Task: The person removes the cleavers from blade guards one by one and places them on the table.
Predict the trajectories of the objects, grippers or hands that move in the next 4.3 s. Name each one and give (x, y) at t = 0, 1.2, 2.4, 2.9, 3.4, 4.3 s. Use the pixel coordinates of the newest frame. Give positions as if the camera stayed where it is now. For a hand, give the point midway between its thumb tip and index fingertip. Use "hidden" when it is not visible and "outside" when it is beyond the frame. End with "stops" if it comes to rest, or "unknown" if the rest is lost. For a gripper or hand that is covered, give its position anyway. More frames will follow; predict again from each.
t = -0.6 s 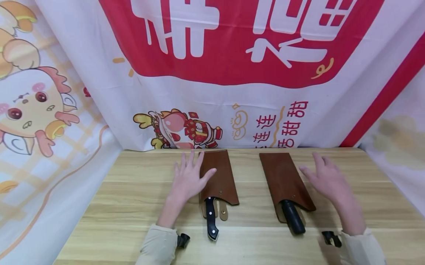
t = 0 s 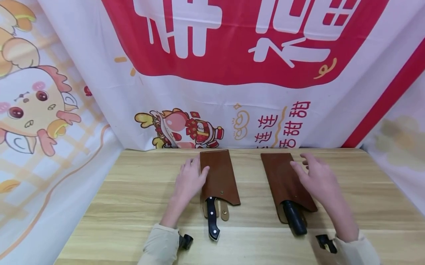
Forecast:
left hand: (201, 160) (201, 167) stops
right hand: (292, 159) (279, 164) (268, 169) (264, 171) (258, 175) (251, 180)

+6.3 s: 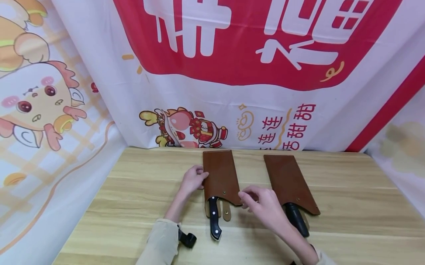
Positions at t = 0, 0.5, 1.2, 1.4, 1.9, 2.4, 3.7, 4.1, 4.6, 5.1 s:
brown leather blade guard: (221, 177) (221, 177) (221, 177) (221, 177) (221, 177) (221, 177) (221, 177) (225, 177) (224, 171) (217, 159)
cleaver with riveted black handle: (214, 209) (214, 209) (214, 209) (214, 209) (214, 209) (214, 209) (214, 209) (216, 208) (225, 203) (235, 194)
left hand: (203, 170) (203, 169) (202, 169) (202, 169) (203, 169) (204, 169) (206, 171) (209, 171) (207, 165) (206, 159)
right hand: (235, 195) (233, 197) (226, 205) (224, 209) (223, 209) (220, 213) (219, 211) (218, 212) (222, 209) (234, 196)

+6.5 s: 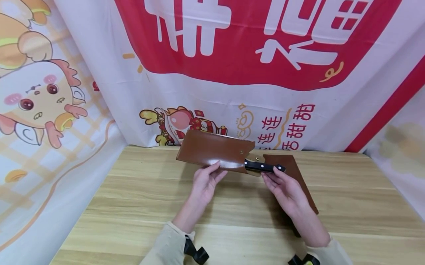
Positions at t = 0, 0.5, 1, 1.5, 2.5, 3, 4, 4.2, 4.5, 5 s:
brown leather blade guard: (214, 151) (215, 151) (214, 152) (210, 151) (197, 146) (193, 145) (188, 144) (192, 146) (195, 147) (204, 155)
cleaver with riveted black handle: (259, 166) (260, 167) (260, 165) (258, 163) (258, 155) (260, 153) (273, 146) (275, 144) (272, 142) (261, 144)
left hand: (215, 162) (215, 162) (213, 161) (208, 159) (193, 154) (189, 153) (182, 151) (183, 151) (183, 152) (188, 150)
right hand: (270, 166) (273, 166) (278, 165) (283, 163) (294, 160) (302, 158) unknown

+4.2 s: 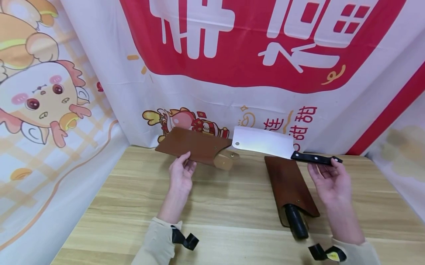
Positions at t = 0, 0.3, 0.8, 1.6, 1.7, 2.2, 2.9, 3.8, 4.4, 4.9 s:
brown leather blade guard: (194, 146) (198, 148) (206, 156) (208, 156) (208, 157) (211, 162) (214, 171) (214, 175) stops
cleaver with riveted black handle: (277, 146) (274, 143) (263, 145) (261, 145) (259, 141) (261, 155) (250, 168) (245, 173) stops
left hand: (186, 152) (186, 153) (190, 151) (193, 152) (192, 152) (195, 154) (200, 160) (200, 165) stops
right hand: (325, 159) (321, 159) (311, 157) (293, 162) (285, 167) (265, 182) (247, 191) (240, 194) (238, 198) (237, 197)

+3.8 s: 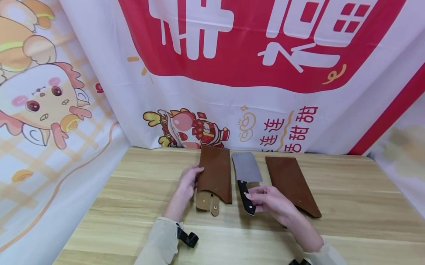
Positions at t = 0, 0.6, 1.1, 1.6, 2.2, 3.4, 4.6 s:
left hand: (201, 166) (199, 166) (198, 165) (198, 163) (199, 161) (238, 167) (270, 169)
right hand: (241, 195) (239, 199) (238, 197) (243, 191) (262, 178) (303, 177) (317, 177)

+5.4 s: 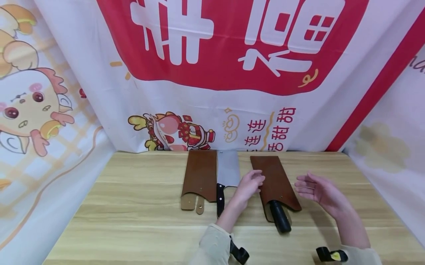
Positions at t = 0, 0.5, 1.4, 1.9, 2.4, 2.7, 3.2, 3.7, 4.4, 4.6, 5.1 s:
right hand: (299, 176) (294, 180) (287, 186) (285, 189) (285, 190) (285, 191) (285, 192) (283, 196) (280, 201) (278, 203) (277, 207)

